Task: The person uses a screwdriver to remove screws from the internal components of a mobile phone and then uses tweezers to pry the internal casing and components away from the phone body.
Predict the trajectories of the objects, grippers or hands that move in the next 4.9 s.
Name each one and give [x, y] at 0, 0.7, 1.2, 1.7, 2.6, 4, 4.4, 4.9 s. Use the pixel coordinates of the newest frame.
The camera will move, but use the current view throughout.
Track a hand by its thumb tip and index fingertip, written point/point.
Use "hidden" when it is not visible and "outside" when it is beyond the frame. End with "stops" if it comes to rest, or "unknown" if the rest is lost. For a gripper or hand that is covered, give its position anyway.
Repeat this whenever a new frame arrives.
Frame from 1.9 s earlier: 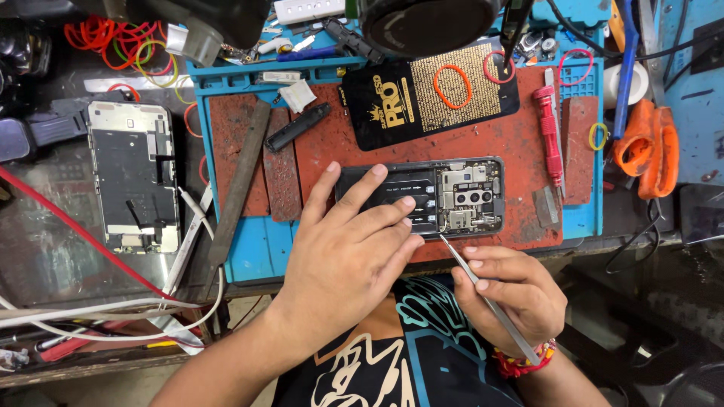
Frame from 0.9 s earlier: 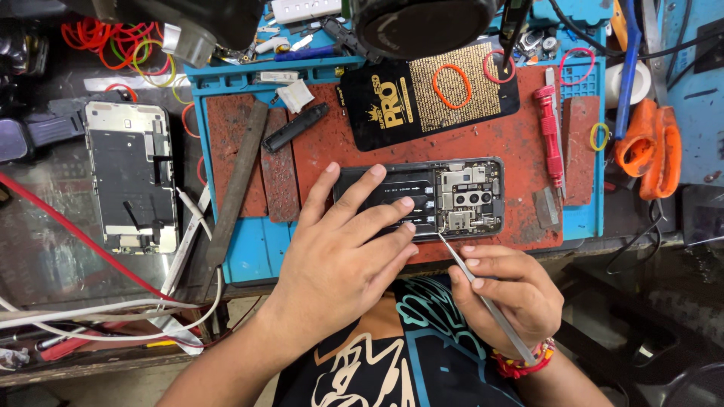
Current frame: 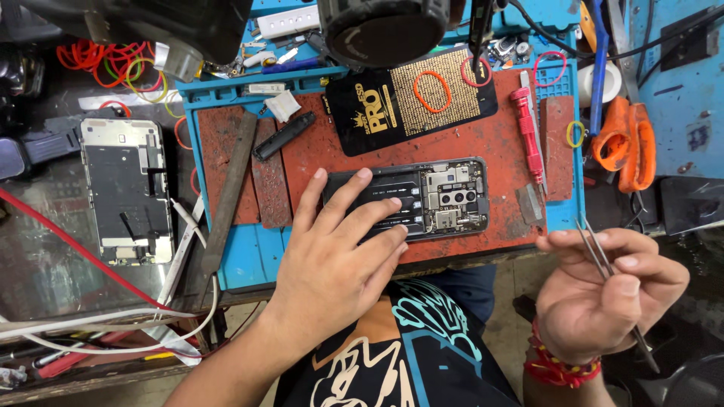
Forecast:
opened dark grey phone body: [409, 201] [409, 201] [409, 201] [409, 201] [409, 201] [422, 196] [463, 171] [424, 205]
metal tweezers: [615, 292] [533, 292] [539, 286] [625, 262] [606, 215] [582, 245] [587, 250] [589, 253]
left hand: [397, 251]/[398, 235] [445, 256]/[453, 219] [443, 256]/[452, 219] [448, 257]/[453, 220] [449, 257]/[452, 220] [452, 242]/[473, 206] [459, 174]/[449, 161] [433, 172]/[424, 171]
right hand: [624, 279]/[622, 260] [488, 256]/[513, 268] [494, 254]/[517, 262] [614, 247]/[609, 236] [595, 210]/[583, 218] [533, 255]/[554, 240] [538, 256]/[556, 244] [539, 260]/[558, 248]

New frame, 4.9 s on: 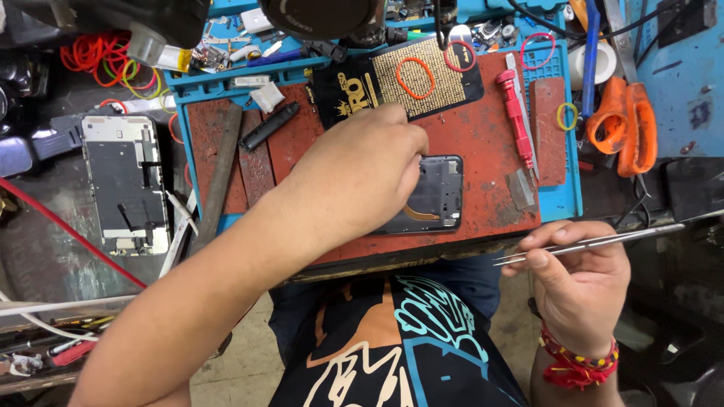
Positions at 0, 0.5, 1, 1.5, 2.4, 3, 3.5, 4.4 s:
opened dark grey phone body: [414, 198] [379, 201] [391, 206] [391, 209] [385, 217] stops
metal tweezers: [589, 243] [584, 256] [540, 272] [533, 267] [534, 264] [507, 264] [507, 263] [515, 245]
left hand: [416, 163]/[409, 162] [413, 234]/[418, 190] [432, 252]/[427, 195] [423, 258]/[410, 185] [374, 286]/[311, 194] [414, 275]/[427, 223] [414, 277]/[427, 224] [414, 281]/[427, 225]
right hand: [537, 253]/[557, 240] [522, 258]/[552, 248] [489, 240]/[514, 234] [488, 233]/[514, 225] [487, 227]/[503, 222] [472, 218]/[481, 219] [473, 217]/[482, 217] [476, 199]/[482, 197]

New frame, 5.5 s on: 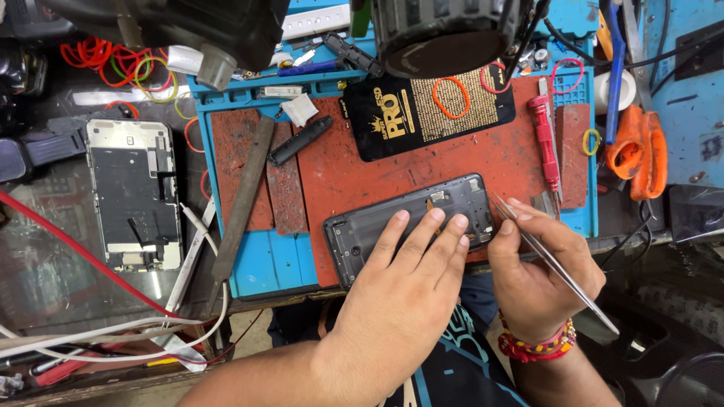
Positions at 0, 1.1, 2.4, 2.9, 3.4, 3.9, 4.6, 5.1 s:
metal tweezers: [555, 265] [547, 253] [559, 232] [572, 203] [542, 209] [481, 218] [559, 234] [607, 274]
left hand: [448, 292]/[461, 239] [442, 292]/[459, 236] [452, 296]/[462, 238] [453, 298]/[463, 240] [453, 299]/[463, 240] [448, 299]/[453, 254] [446, 294]/[460, 237] [448, 294]/[463, 239]
right hand: [509, 217]/[525, 220] [500, 206]/[517, 207] [501, 193]/[518, 196] [502, 186]/[516, 180] [471, 196]/[483, 187] [428, 211]/[434, 207] [498, 199]/[513, 197] [538, 233]/[562, 233]

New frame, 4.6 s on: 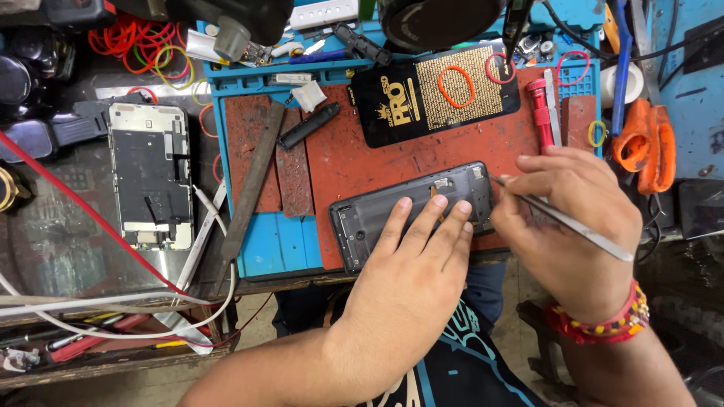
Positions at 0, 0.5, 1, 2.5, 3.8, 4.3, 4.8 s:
metal tweezers: [561, 217] [610, 262] [573, 285] [566, 337] [577, 357] [565, 347] [554, 307]
left hand: [448, 279]/[463, 223] [450, 279]/[466, 225] [453, 276]/[465, 223] [468, 291]/[478, 271] [506, 325]/[491, 313] [512, 304]/[499, 274] [470, 250]/[455, 175]
right hand: [502, 184]/[516, 180] [542, 222]/[566, 221] [525, 239]/[545, 239] [504, 306]/[522, 297] [511, 342]/[534, 323] [516, 317]/[548, 313] [513, 241]/[525, 242]

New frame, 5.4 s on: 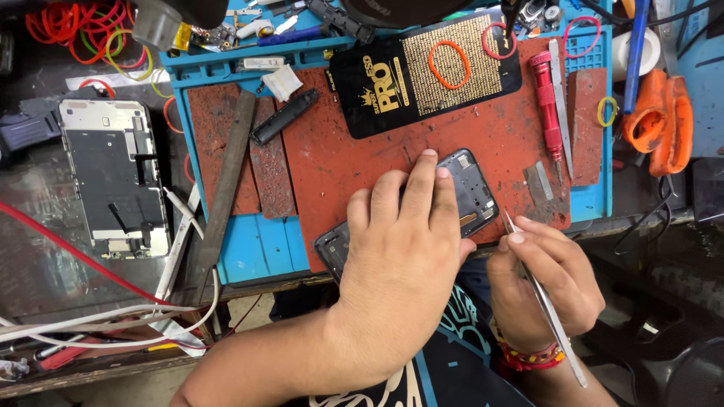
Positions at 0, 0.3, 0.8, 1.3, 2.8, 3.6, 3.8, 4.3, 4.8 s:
opened dark grey phone body: [409, 217] [407, 219] [410, 219] [420, 246] [390, 242] [468, 333] [462, 322] [348, 228] [361, 233]
metal tweezers: [545, 300] [537, 297] [581, 285] [583, 283] [607, 309] [564, 320] [560, 315] [602, 298] [545, 297]
left hand: [469, 248]/[440, 175] [468, 250]/[439, 178] [471, 252]/[441, 166] [445, 222]/[417, 133] [370, 217]/[341, 190] [458, 365]/[452, 315] [455, 348]/[445, 324] [313, 200]/[287, 191] [334, 187]/[298, 148]
right hand: [507, 230]/[520, 235] [504, 230]/[515, 233] [520, 225]/[534, 223] [527, 231]/[541, 225] [590, 284]/[579, 247] [503, 337]/[547, 326] [501, 324]/[540, 316] [648, 310]/[580, 257] [486, 272]/[506, 269]

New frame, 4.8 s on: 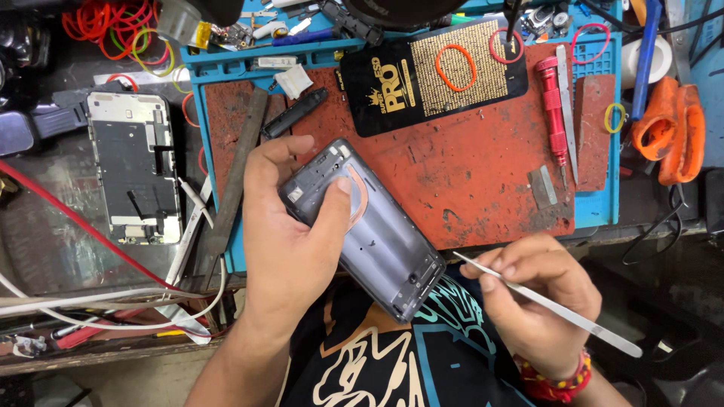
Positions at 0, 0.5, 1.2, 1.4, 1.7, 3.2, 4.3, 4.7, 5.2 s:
metal tweezers: [546, 302] [535, 299] [528, 303] [514, 300] [490, 274] [492, 240] [467, 250] [486, 253] [526, 251]
left hand: [339, 183]/[306, 145] [332, 175]/[308, 146] [333, 177]/[314, 157] [333, 176]/[314, 157] [332, 176]/[313, 157] [344, 170]/[329, 154] [338, 170]/[323, 154] [340, 173]/[326, 159] [360, 167]/[321, 123]
right hand: [488, 275]/[509, 273] [478, 274]/[502, 258] [464, 268]/[489, 268] [454, 262]/[479, 267] [428, 237]/[455, 243] [431, 215]/[450, 208] [411, 217]/[424, 214] [424, 223]/[440, 221] [465, 227]/[480, 218]

